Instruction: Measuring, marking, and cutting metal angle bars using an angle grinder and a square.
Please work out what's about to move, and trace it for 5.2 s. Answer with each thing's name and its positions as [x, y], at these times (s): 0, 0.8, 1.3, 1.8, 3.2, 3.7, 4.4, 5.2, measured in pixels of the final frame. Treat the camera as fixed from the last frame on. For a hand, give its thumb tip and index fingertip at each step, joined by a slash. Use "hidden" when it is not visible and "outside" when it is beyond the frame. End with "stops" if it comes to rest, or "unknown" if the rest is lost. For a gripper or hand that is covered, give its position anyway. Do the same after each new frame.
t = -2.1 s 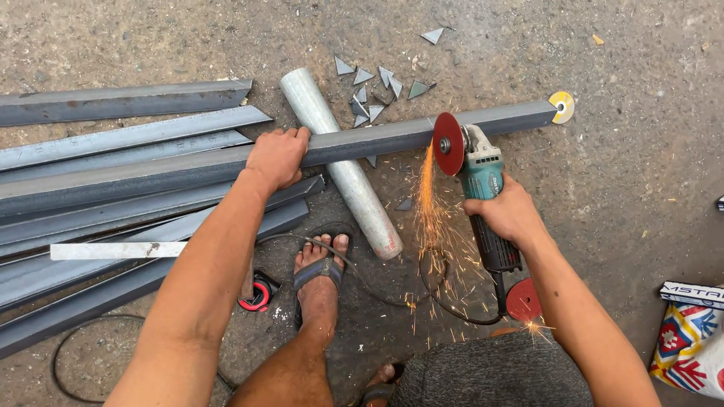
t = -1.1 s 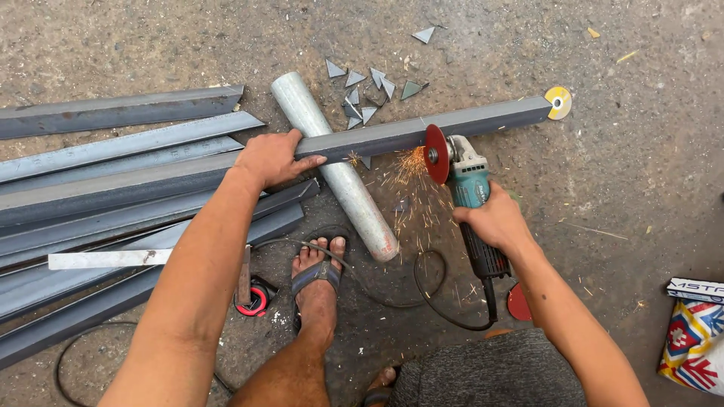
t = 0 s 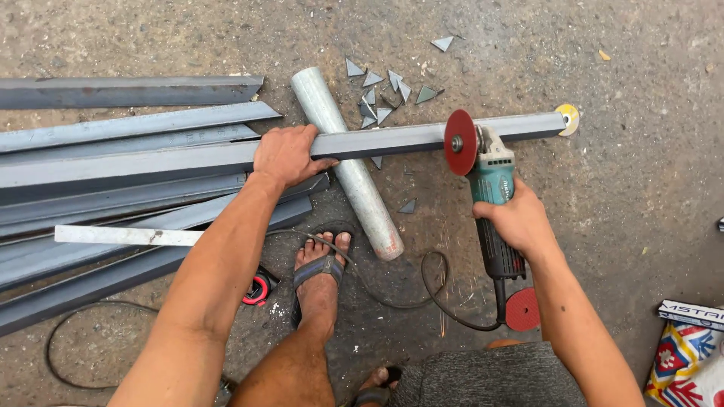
right hand: [463, 217]/[493, 197] [474, 227]/[497, 207] [470, 228]/[495, 207] [470, 227]/[495, 206] [467, 219]/[493, 198] [468, 212]/[494, 192] [469, 206]/[493, 185] [469, 206]/[493, 186]

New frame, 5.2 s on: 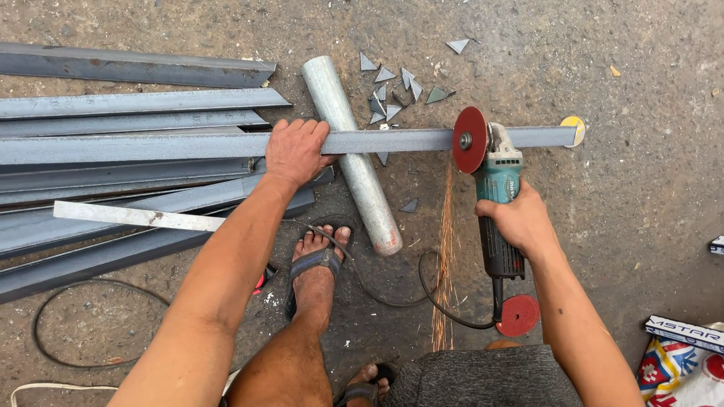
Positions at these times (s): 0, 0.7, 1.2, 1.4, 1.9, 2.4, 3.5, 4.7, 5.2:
teal angle grinder with red disc: [499, 190] [497, 196] [497, 200] [496, 200] [497, 200] [495, 201] [497, 197] [495, 195] [520, 193]
long steel angle bar: [256, 145] [252, 146] [256, 145] [254, 146] [256, 145] [254, 146] [253, 148] [226, 148] [213, 152]
left hand: [341, 154]/[321, 137] [341, 158]/[321, 138] [342, 158]/[321, 138] [343, 157]/[320, 137] [340, 158]/[319, 138] [342, 159]/[320, 138] [344, 159]/[320, 140] [342, 159]/[319, 139] [344, 169]/[319, 142]
right hand: [471, 213]/[496, 195] [466, 219]/[496, 199] [470, 219]/[497, 202] [468, 222]/[495, 205] [466, 223]/[493, 206] [469, 223]/[495, 207] [469, 217]/[496, 201] [469, 214]/[497, 197] [494, 206]/[509, 202]

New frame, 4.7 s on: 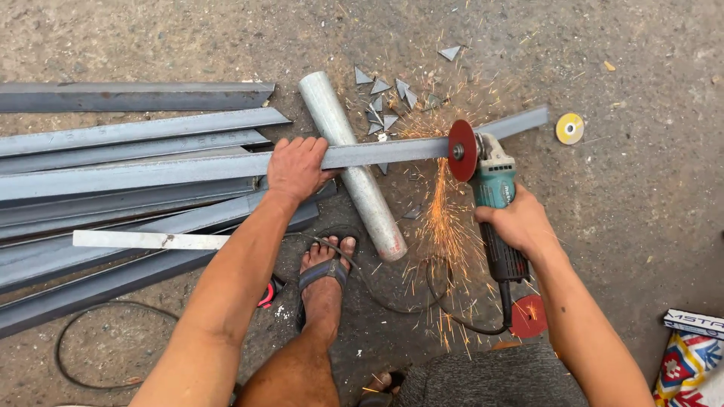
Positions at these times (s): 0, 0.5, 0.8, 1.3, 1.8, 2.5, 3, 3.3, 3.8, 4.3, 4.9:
teal angle grinder with red disc: [496, 197] [520, 194] [580, 232] [614, 255] [599, 236] [584, 236] [572, 259] [560, 266] [553, 267] stops
long steel angle bar: [232, 167] [220, 173] [231, 160] [236, 133] [206, 142] stops
short steel angle bar piece: [506, 127] [506, 127] [506, 127] [506, 127] [506, 127] [506, 127] [489, 139] [517, 168] [419, 193] [342, 200] [342, 192]
left hand: [343, 171]/[320, 153] [346, 180]/[321, 156] [350, 161]/[315, 131] [372, 116]/[346, 91] [523, 283]/[512, 289] [545, 258]/[521, 271] [500, 143]/[494, 146] [523, 164]/[521, 169] [409, 186]/[407, 193] [371, 207]/[355, 192] [268, 224]/[270, 212]
right hand: [470, 217]/[497, 199] [495, 208]/[510, 203] [563, 241]/[554, 240] [603, 260]/[594, 262] [589, 232]/[578, 229] [579, 230]/[558, 221] [572, 253]/[552, 251] [556, 261]/[550, 278] [544, 264]/[544, 286] [545, 265]/[553, 277] [456, 181]/[454, 166]

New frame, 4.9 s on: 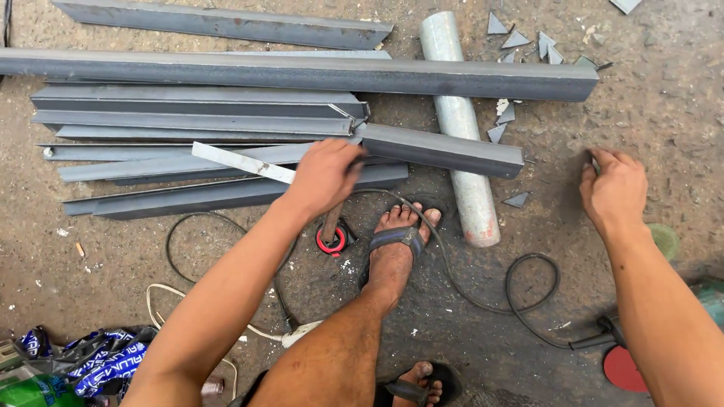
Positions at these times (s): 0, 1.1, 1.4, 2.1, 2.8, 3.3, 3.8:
short steel angle bar piece: [441, 150] [441, 150] [443, 151] [427, 171] [450, 160] stops
metal try square: [262, 168] [457, 172] [697, 137] [596, 140] [634, 138] [628, 125] [627, 123]
left hand: [359, 166]/[363, 154] [472, 212]/[482, 191] [492, 167]/[506, 145] [467, 189]/[493, 154] [490, 179]/[513, 145] [476, 174]/[503, 157] [486, 176]/[529, 168]
right hand: [589, 168]/[590, 150] [497, 224]/[493, 221] [621, 213]/[616, 205] [522, 199]/[513, 200] [541, 197]/[531, 197] [520, 183]/[519, 191] [522, 178]/[520, 186]

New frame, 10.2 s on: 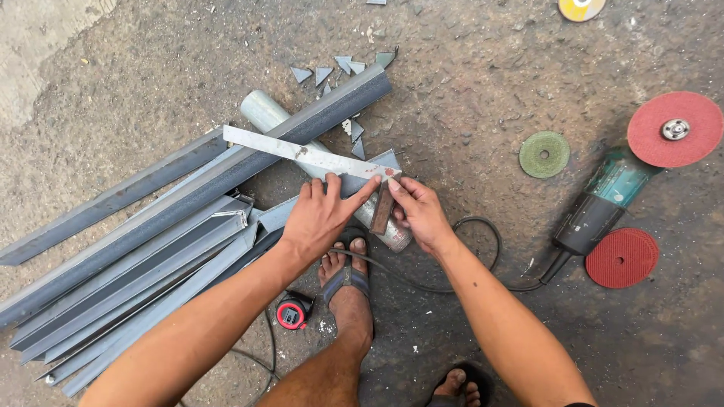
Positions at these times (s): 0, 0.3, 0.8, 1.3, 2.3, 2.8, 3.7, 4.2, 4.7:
small white chalk piece: hidden hidden hidden hidden hidden hidden hidden [442, 198] [395, 162]
right hand: [390, 183]/[386, 190] [389, 181]/[388, 191] [381, 190]/[381, 201] [379, 189]/[379, 201] [380, 192]/[381, 201] [381, 192]/[380, 200] [385, 191]/[380, 199] [435, 188]/[428, 169] [401, 172]/[400, 157]

